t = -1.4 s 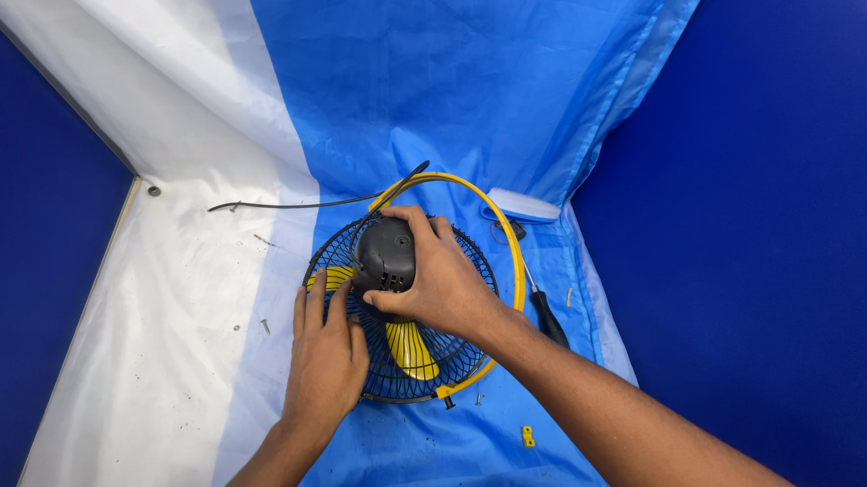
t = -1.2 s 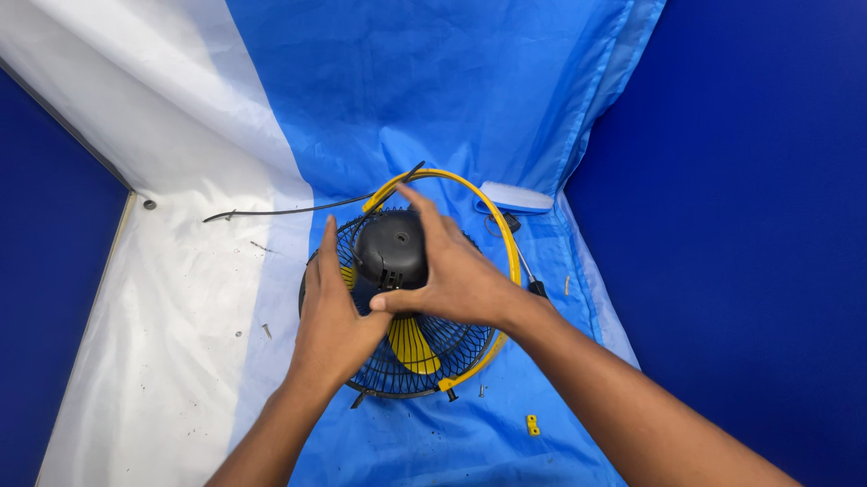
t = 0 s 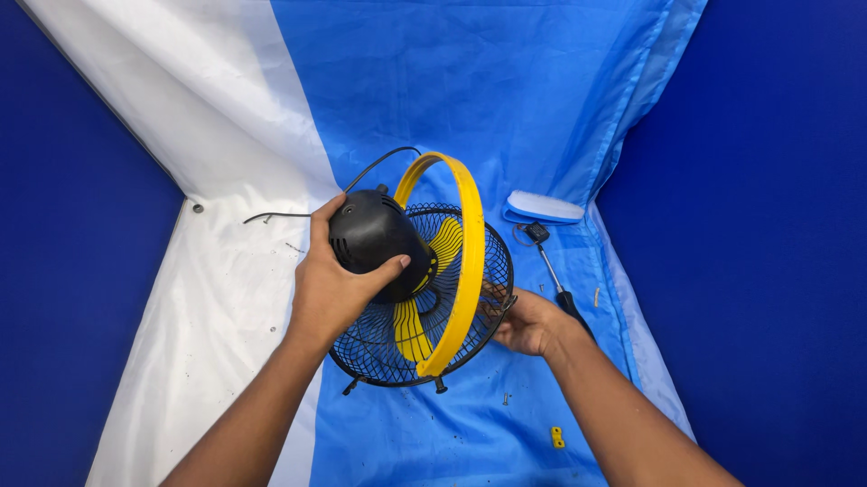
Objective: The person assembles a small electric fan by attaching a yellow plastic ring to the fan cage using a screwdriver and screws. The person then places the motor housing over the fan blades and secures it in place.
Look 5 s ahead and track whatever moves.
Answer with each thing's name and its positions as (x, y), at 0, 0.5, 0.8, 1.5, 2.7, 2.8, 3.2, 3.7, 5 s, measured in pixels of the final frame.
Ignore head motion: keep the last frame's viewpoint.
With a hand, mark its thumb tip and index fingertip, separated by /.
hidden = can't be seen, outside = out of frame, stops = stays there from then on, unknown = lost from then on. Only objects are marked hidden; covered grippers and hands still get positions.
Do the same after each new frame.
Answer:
small black and yellow electric fan: (410, 277) (352, 261) (324, 199) (389, 229) (368, 278) (364, 278) (367, 269) (370, 263) (376, 266)
left hand: (409, 273)/(343, 205) (304, 250)/(233, 227) (259, 216)/(235, 205) (398, 242)/(424, 210) (364, 294)/(398, 281) (397, 305)/(420, 293) (370, 284)/(403, 272) (370, 268)/(406, 256) (335, 240)/(374, 224)
right hand: (481, 279)/(470, 287) (438, 223)/(381, 238) (410, 151)/(397, 146) (366, 256)/(409, 174) (462, 211)/(449, 225) (460, 211)/(446, 225) (463, 208)/(452, 220) (466, 212)/(452, 211) (414, 266)/(444, 187)

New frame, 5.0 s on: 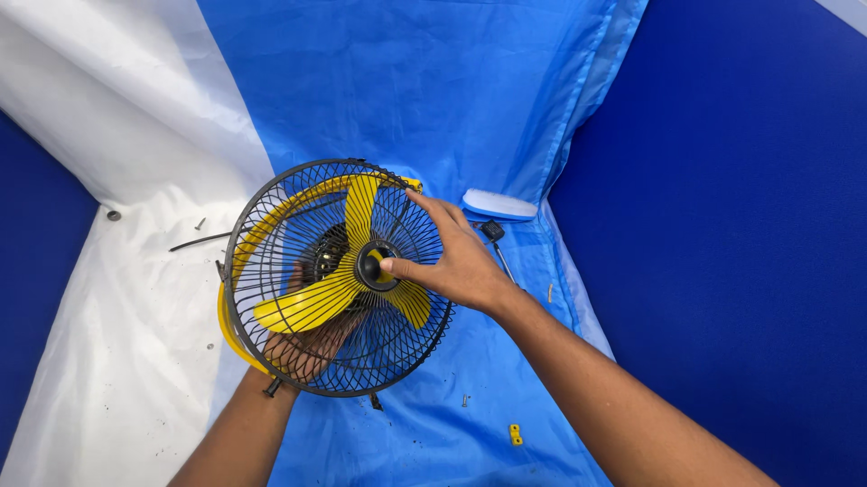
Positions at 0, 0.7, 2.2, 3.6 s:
small black and yellow electric fan: (343, 273) (374, 275) (379, 277) (385, 274)
left hand: (298, 248)/(338, 231) (315, 269)/(348, 258) (301, 375)/(317, 363) (343, 279)/(299, 235)
right hand: (383, 272)/(410, 190) (424, 277)/(441, 204) (441, 266)/(470, 204) (441, 266)/(459, 214)

